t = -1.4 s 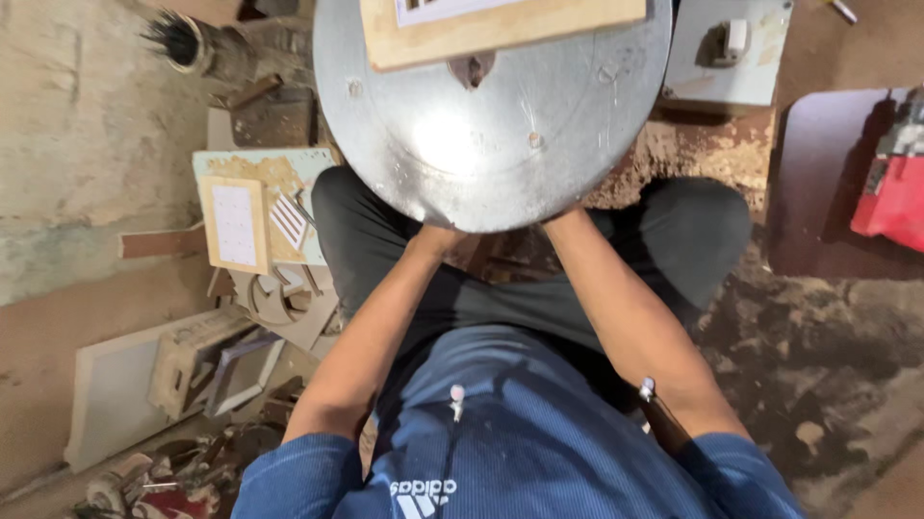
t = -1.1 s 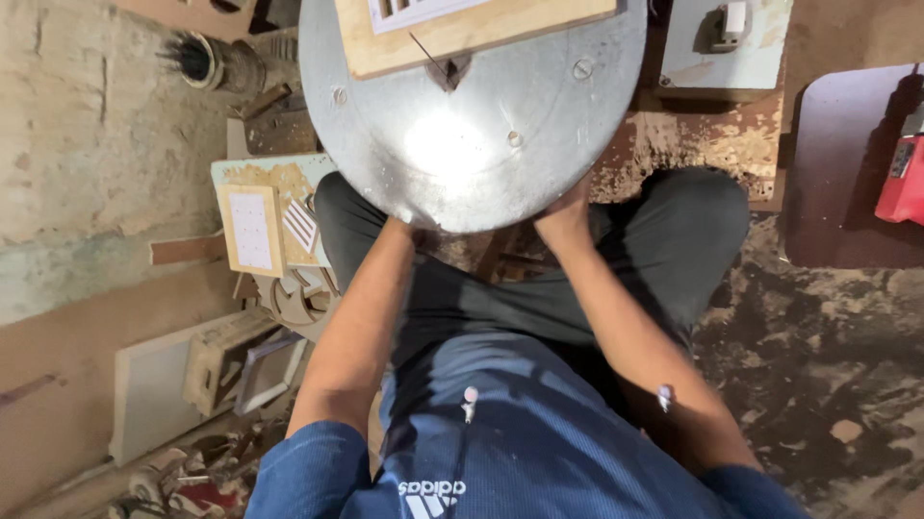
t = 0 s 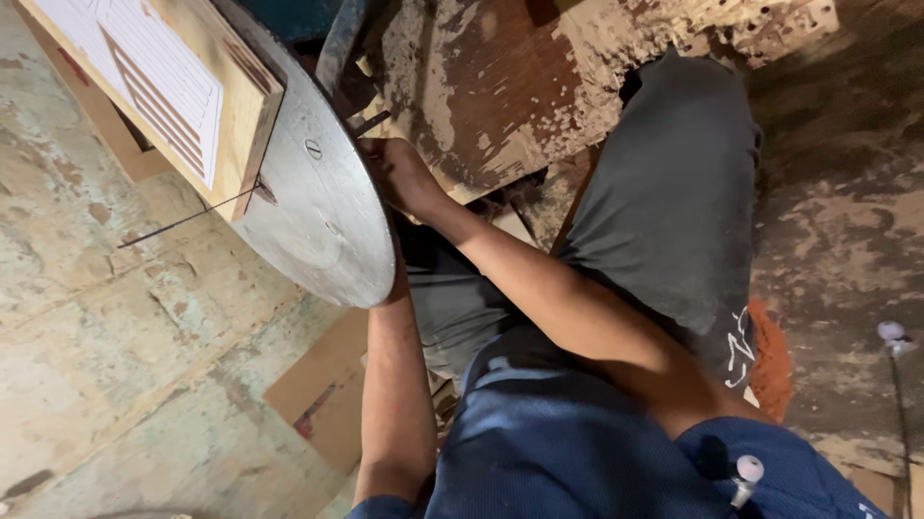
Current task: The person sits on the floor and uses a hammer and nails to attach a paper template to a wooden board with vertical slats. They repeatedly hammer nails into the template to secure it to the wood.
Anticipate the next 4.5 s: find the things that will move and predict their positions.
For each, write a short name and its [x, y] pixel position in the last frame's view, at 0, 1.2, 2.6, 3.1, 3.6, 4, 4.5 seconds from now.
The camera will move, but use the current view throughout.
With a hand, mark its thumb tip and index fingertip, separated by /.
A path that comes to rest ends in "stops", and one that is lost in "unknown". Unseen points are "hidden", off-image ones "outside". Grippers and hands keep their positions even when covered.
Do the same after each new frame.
dark metal scroll saw arm with blade clamp: hidden hidden hidden hidden [232, 30] outside [238, 31]
left hand: [353, 199]/[349, 181] [359, 201]/[350, 186] [356, 138]/[289, 100] [465, 54]/outside [428, 6]/outside outside [619, 381]/[635, 348]

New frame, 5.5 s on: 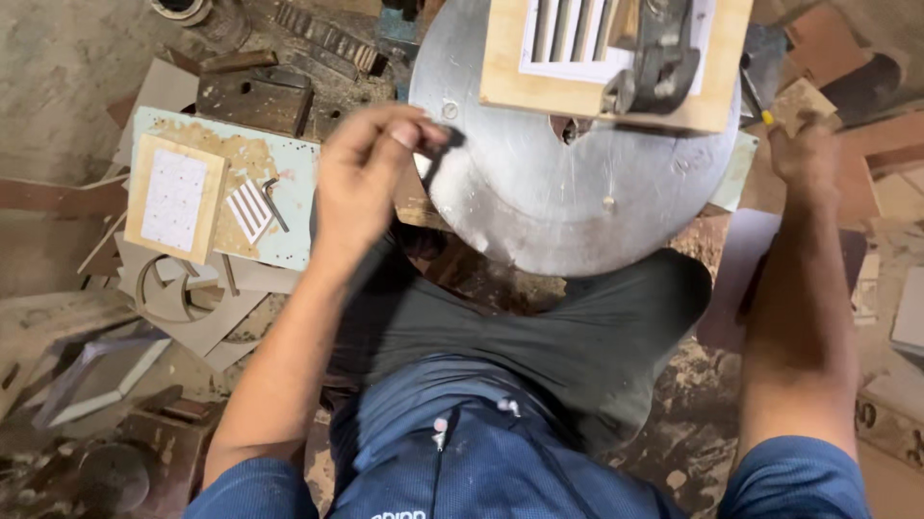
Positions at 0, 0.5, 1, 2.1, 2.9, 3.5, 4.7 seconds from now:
metal pincers with yellow handle sleeve: [754, 95] [681, 145] [619, 187] [624, 229] [570, 261] [548, 276] [608, 176]
left hand: [420, 141]/[438, 134] [530, 187]/[543, 172] [603, 147]/[631, 144] [564, 224]/[557, 240] [516, 183]/[522, 181] [364, 178]/[370, 172] [365, 186]/[367, 182]
right hand: [775, 123]/[796, 114] [841, 159]/[849, 143] [614, 260]/[587, 240] [572, 276]/[537, 268] [550, 227]/[546, 228] [526, 258]/[507, 270] [533, 178]/[504, 168]

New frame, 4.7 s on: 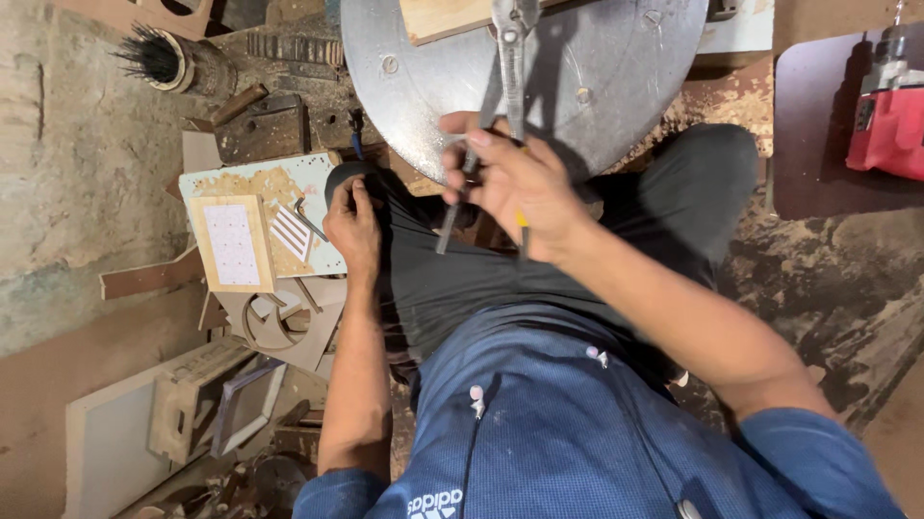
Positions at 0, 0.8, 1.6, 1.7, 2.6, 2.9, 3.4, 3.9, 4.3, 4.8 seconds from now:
metal pincers with yellow handle sleeve: [502, 118] [513, 126] [657, 178] [707, 170] [517, 132] [498, 117] [588, 28] outside outside outside
right hand: [475, 131]/[446, 130] [509, 119]/[474, 90] [647, 180]/[603, 197] [688, 183]/[642, 188] [499, 132]/[472, 147] [468, 101]/[465, 144] [756, 53]/[728, 55] outside outside outside

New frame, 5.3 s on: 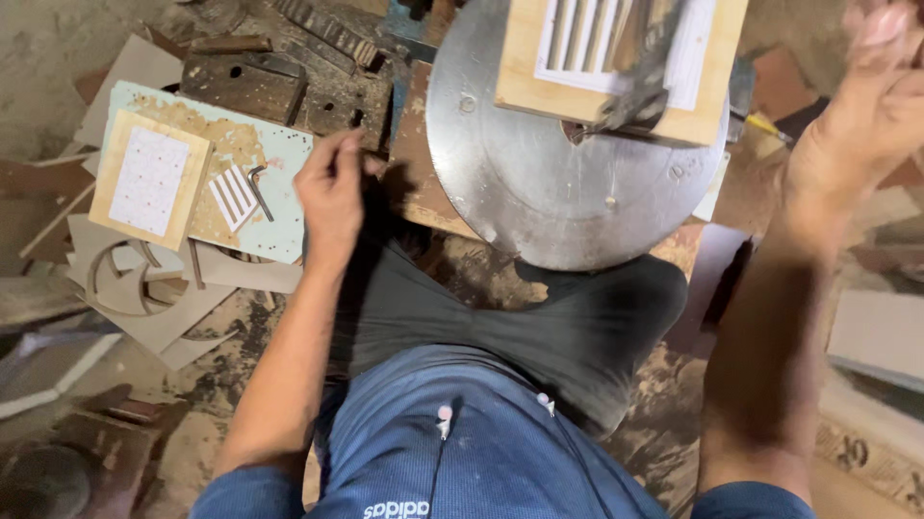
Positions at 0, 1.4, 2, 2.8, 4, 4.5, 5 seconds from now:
wooden board with slotted paper template: [618, 46] [516, 71] [503, 78] [623, 74] [592, 87] [586, 90] [579, 86]
dark metal scroll saw arm with blade clamp: [642, 89] [571, 117] [596, 69] [718, 65] stops
left hand: [355, 140]/[364, 131] [548, 138]/[548, 120] [548, 133]/[549, 113] unknown
right hand: [862, 42]/[859, 23] [560, 58]/[565, 50] [628, 61]/[635, 39] [746, 97]/[723, 72] [623, 160]/[609, 132] [617, 157]/[607, 129] [614, 162]/[600, 137]

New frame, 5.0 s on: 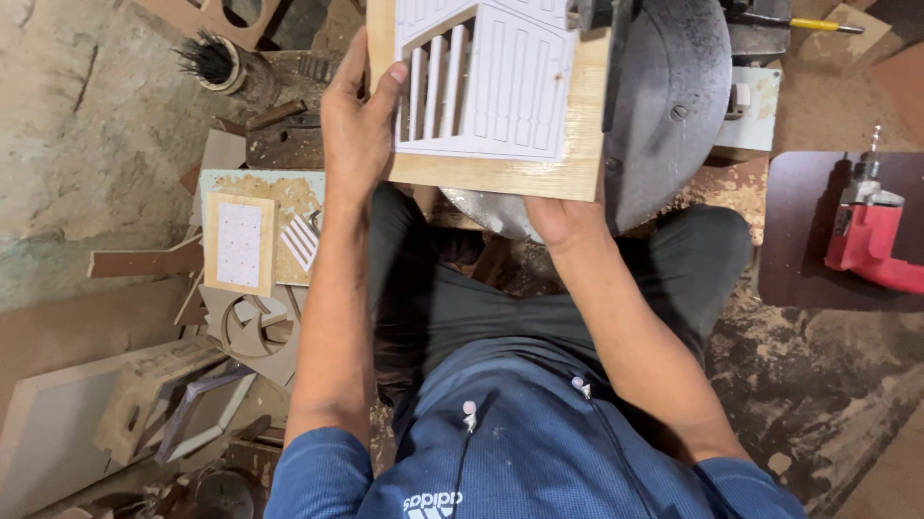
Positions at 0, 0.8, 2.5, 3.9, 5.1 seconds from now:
wooden board with slotted paper template: [488, 69] [471, 46] [444, 52] [455, 88] [465, 88]
dark metal scroll saw arm with blade clamp: [603, 12] [603, 12] outside hidden hidden
left hand: [400, 62]/[367, 19] [389, 70]/[359, 26] [520, 32]/outside [372, 98]/[367, 71] [378, 90]/[381, 85]
right hand: [561, 123]/[540, 103] [584, 123]/[602, 67] outside [691, 38]/outside [550, 77]/[554, 26]

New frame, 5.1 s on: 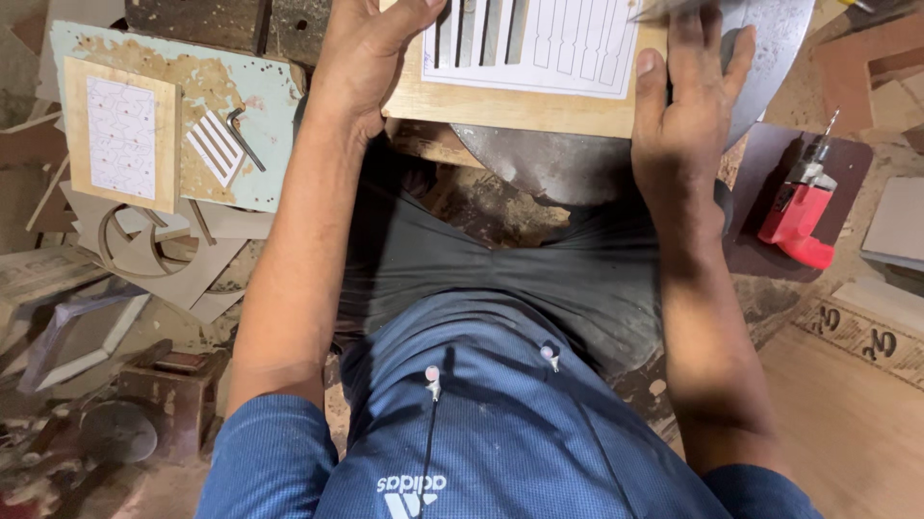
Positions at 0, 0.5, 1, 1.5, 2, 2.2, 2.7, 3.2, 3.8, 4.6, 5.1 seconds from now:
wooden board with slotted paper template: [531, 35] [529, 29] [527, 23] [528, 16] [535, 3] [532, 4] [526, 3] [524, 0] outside [508, 1] [465, 53]
left hand: [436, 6]/outside [435, 3]/outside outside outside outside outside outside outside outside outside outside
right hand: [650, 59]/outside [649, 57]/outside [645, 54]/[673, 3] [648, 59]/[663, 6] [648, 48]/outside [648, 44]/outside [643, 48]/outside [644, 50]/[645, 23] [646, 37]/outside [620, 51]/outside [651, 53]/[668, 15]

